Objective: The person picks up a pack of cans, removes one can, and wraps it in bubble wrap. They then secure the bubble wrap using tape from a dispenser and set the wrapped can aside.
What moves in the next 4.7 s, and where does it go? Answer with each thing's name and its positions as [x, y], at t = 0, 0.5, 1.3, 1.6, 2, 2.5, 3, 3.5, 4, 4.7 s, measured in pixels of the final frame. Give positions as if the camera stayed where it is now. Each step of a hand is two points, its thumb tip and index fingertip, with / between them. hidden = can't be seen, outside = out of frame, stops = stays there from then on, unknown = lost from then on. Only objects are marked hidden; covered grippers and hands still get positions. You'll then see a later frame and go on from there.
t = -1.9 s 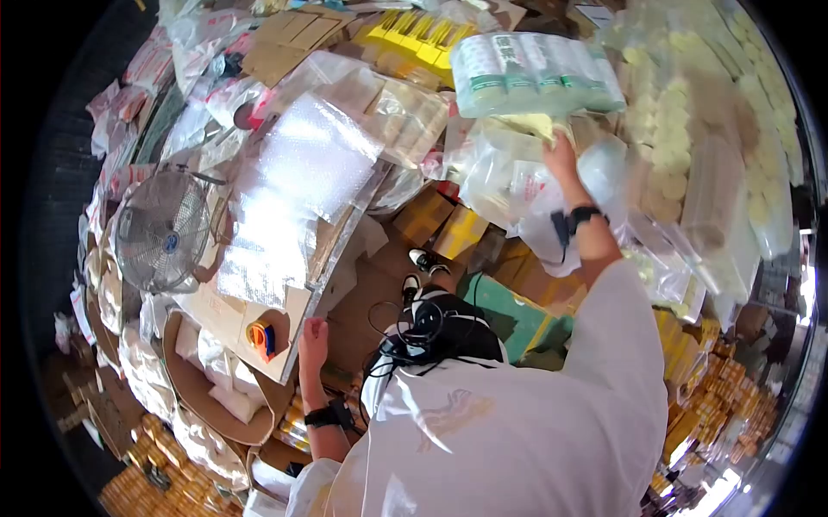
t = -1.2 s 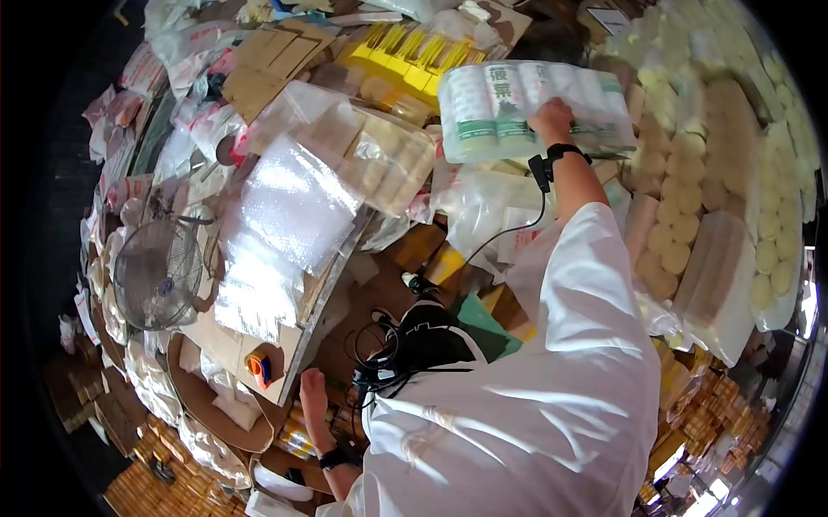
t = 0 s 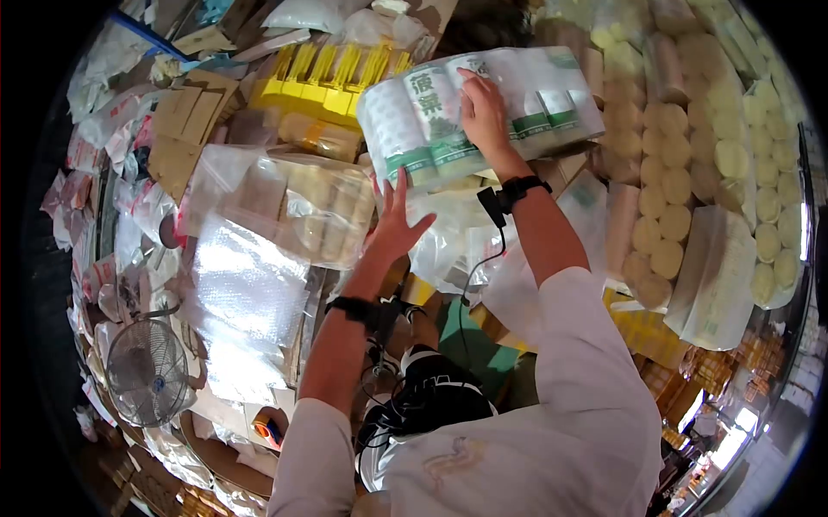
green and white cylindrical can: [485, 110] [485, 110] [485, 102] [486, 108] [526, 130] [524, 179] [232, 424] [266, 493] [273, 488] [253, 474]
plastic-wrapped pack of cans: [479, 114] [476, 114] [473, 111] [456, 111] stops
bubble wrap pouch: [243, 377] [243, 377] [243, 377] [243, 377] [243, 377] [243, 377] [243, 377] [237, 374] [229, 381] [217, 439]
left hand: [431, 215]/[398, 166] [412, 214]/[404, 163] [345, 273]/[329, 246] [293, 318]/[282, 300] [265, 355]/[255, 341] [277, 355]/[280, 338] [225, 424]/[233, 404] [264, 499]/[266, 483] [270, 494]/[275, 476] [254, 487]/[247, 460]
right hand: [461, 96]/[463, 92] [460, 51]/[458, 63] [477, 124]/[494, 109] [477, 126]/[500, 106] [507, 101]/[500, 102] [568, 232]/[551, 171] [239, 432]/[241, 411] [270, 384]/[256, 385] [255, 397]/[252, 392] [194, 424]/[197, 420]

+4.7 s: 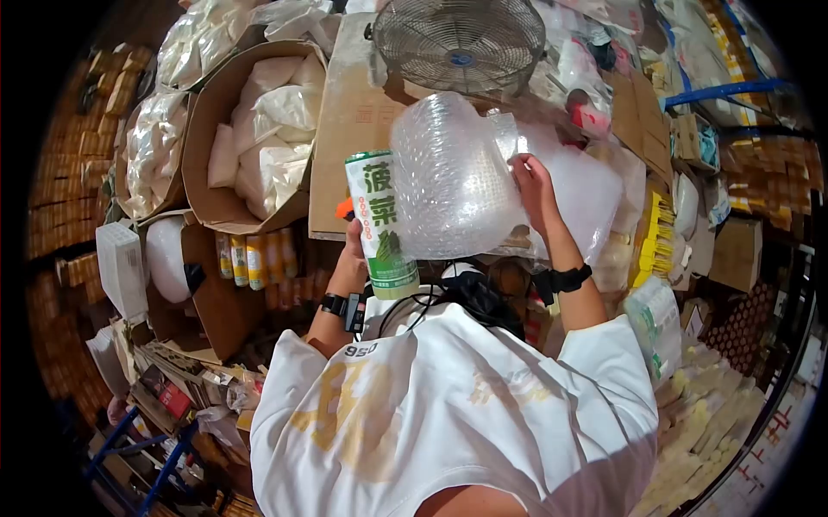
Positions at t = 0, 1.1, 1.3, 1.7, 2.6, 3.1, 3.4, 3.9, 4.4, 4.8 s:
green and white cylindrical can: [382, 224] [411, 221] [401, 222] [473, 276] [458, 248] [465, 241] [449, 227] [380, 220] [356, 222] [358, 220]
bubble wrap pouch: hidden hidden hidden hidden hidden hidden [524, 178] [519, 192] [547, 168] [430, 209]
bubble wrap pouch: [453, 174] [465, 192] [460, 189] [443, 184] [495, 182] [436, 169] stops
left hand: [346, 222]/[385, 204] [393, 227]/[424, 174] [391, 236]/[416, 184] [451, 307]/[481, 246] [442, 289]/[456, 222] [450, 280]/[455, 211] [439, 265]/[444, 196] [364, 218]/[393, 190] [322, 209]/[362, 194] [327, 204]/[365, 189]
right hand: [511, 162]/[508, 165] [489, 199]/[490, 192] [478, 217]/[486, 201] [491, 151]/[463, 183] [559, 163]/[555, 153] [558, 165]/[533, 185] [554, 132]/[551, 125] [495, 188]/[486, 143] [515, 148]/[514, 144] [465, 183]/[463, 183]

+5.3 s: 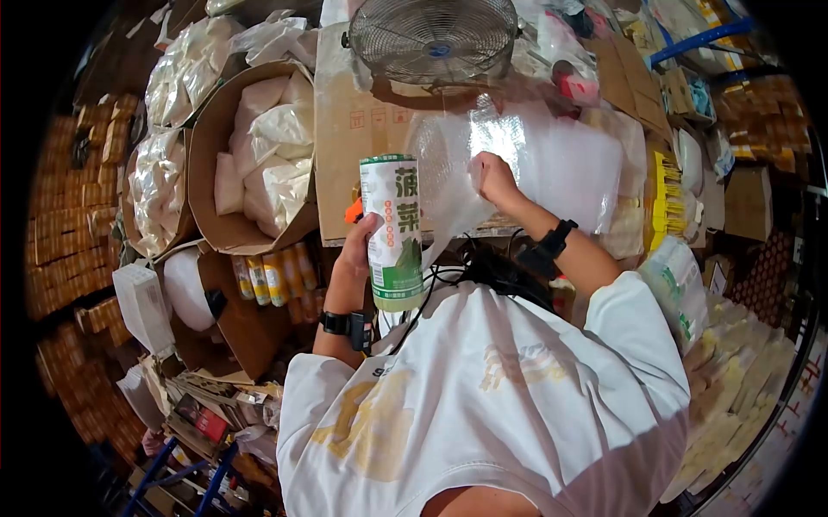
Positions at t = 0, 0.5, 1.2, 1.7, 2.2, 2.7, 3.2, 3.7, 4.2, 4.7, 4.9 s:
green and white cylindrical can: [392, 233] [423, 241] [413, 240] [417, 250] [412, 233] [385, 255] [367, 293] [371, 269] [391, 248] [427, 240] [443, 233]
bubble wrap pouch: [446, 178] [492, 167] [452, 192] [426, 180] [391, 172] [391, 211] [360, 253] [368, 229] [394, 207] [432, 200] [446, 193]
bubble wrap pouch: [426, 153] [426, 153] [426, 153] [426, 153] [426, 153] [426, 153] [442, 144] [496, 132] [516, 141] [567, 179] [570, 176]
left hand: [371, 215]/[406, 200] [415, 223]/[433, 213] [405, 220]/[420, 214] [430, 245]/[420, 214] [419, 213]/[419, 202] [366, 240]/[382, 239] [340, 285]/[361, 283] [346, 262]/[366, 261] [368, 239]/[388, 239] [410, 229]/[419, 228] [426, 222]/[433, 224]
right hand: [471, 163]/[471, 168] [504, 163]/[503, 160] [419, 207]/[415, 202] [441, 174]/[441, 175] [433, 197]/[432, 186] [448, 169]/[453, 183] [454, 176]/[469, 172] [499, 158]/[512, 149] [532, 141]/[534, 132] [598, 185]/[598, 192] [599, 185]/[611, 191]

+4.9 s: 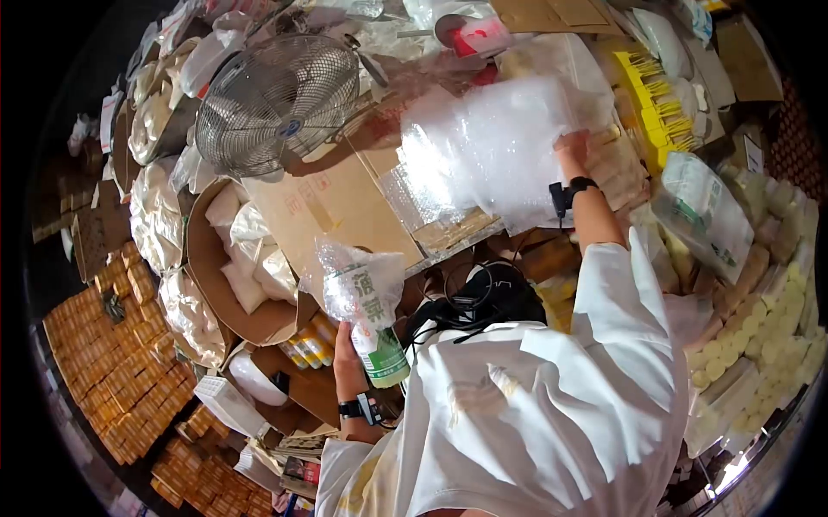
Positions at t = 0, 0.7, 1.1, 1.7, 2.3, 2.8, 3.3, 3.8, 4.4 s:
green and white cylindrical can: [367, 323] [380, 317] [381, 320] [356, 294] [348, 289] [367, 287] [363, 275] [382, 272] [370, 279]
bubble wrap pouch: [356, 283] [368, 275] [367, 277] [331, 254] [337, 259] [353, 275] [366, 269] [383, 267] [370, 278]
left hand: [343, 327]/[359, 315] [356, 319]/[367, 307] [355, 320]/[368, 309] [328, 285]/[348, 270] [323, 270]/[355, 262] [321, 266]/[346, 257] [354, 256]/[378, 252] [359, 263]/[379, 250] [363, 262]/[380, 251]
right hand: [559, 135]/[577, 133] [557, 98]/[574, 108] [531, 100]/[534, 86] [351, 298]/[341, 269] [325, 242]/[325, 254] [340, 276]/[353, 282] [359, 287]/[378, 260] [378, 244]/[376, 231] [361, 271]/[357, 262]

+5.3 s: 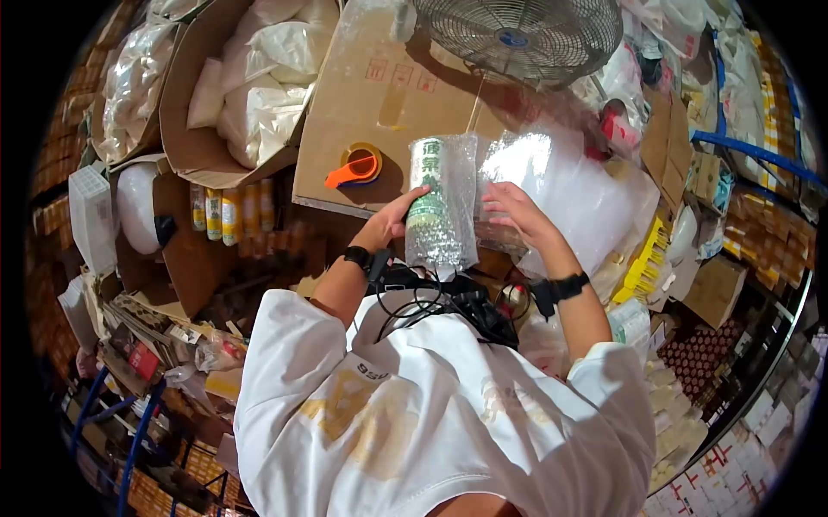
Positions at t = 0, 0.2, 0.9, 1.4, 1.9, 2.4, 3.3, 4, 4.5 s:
green and white cylindrical can: [430, 198] [429, 194] [429, 138] [426, 128] [432, 140] [434, 139] [420, 132] [282, 204] [350, 184]
bubble wrap pouch: [440, 204] [439, 200] [432, 142] [428, 129] [436, 141] [436, 139] [420, 132] [287, 208] [349, 186]
orange and blue tape dispenser: [354, 167] [354, 167] [354, 167] [354, 167] [354, 167] [354, 167] [354, 167] [354, 167] [431, 166]
left hand: [428, 188]/[440, 198] [434, 187]/[441, 194] [418, 172]/[401, 156] [404, 142]/[409, 133] [408, 139]/[409, 137] [419, 127]/[413, 119] [425, 121]/[418, 131] [260, 210]/[285, 188] [347, 171]/[352, 164]
right hand: [480, 190]/[480, 189] [454, 170]/[452, 184] [429, 135]/[439, 136] [431, 141]/[436, 139] [451, 155]/[467, 154] [445, 150]/[461, 129] [433, 154]/[439, 126] [354, 191]/[356, 171] [433, 189]/[438, 170]

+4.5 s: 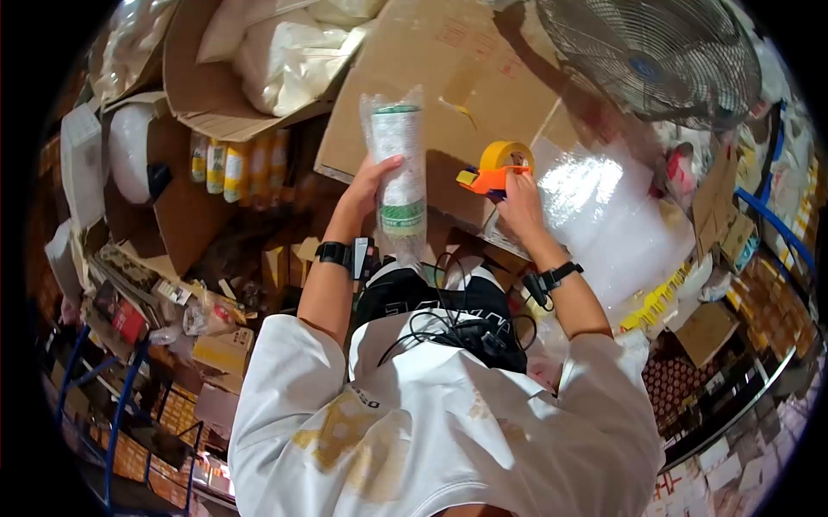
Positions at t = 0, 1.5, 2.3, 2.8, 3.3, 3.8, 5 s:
green and white cylindrical can: [399, 172] [467, 158] [457, 146] [461, 148] [461, 149] [467, 149] [461, 144]
bubble wrap pouch: [397, 174] [467, 160] [457, 146] [461, 148] [461, 149] [467, 150] [461, 144]
orange and blue tape dispenser: [498, 169] [515, 155] [504, 139] stops
left hand: [400, 158]/[403, 145] [486, 168]/[488, 122] [478, 154]/[482, 109] [484, 165]/[479, 117] [480, 160]/[477, 116] [494, 162]/[484, 123] [485, 155]/[479, 113]
right hand: [493, 196]/[504, 176] [512, 150]/[525, 164] [507, 149]/[520, 171] [509, 151]/[524, 170] [507, 147]/[518, 169] [508, 148]/[516, 170] [509, 156]/[514, 181]

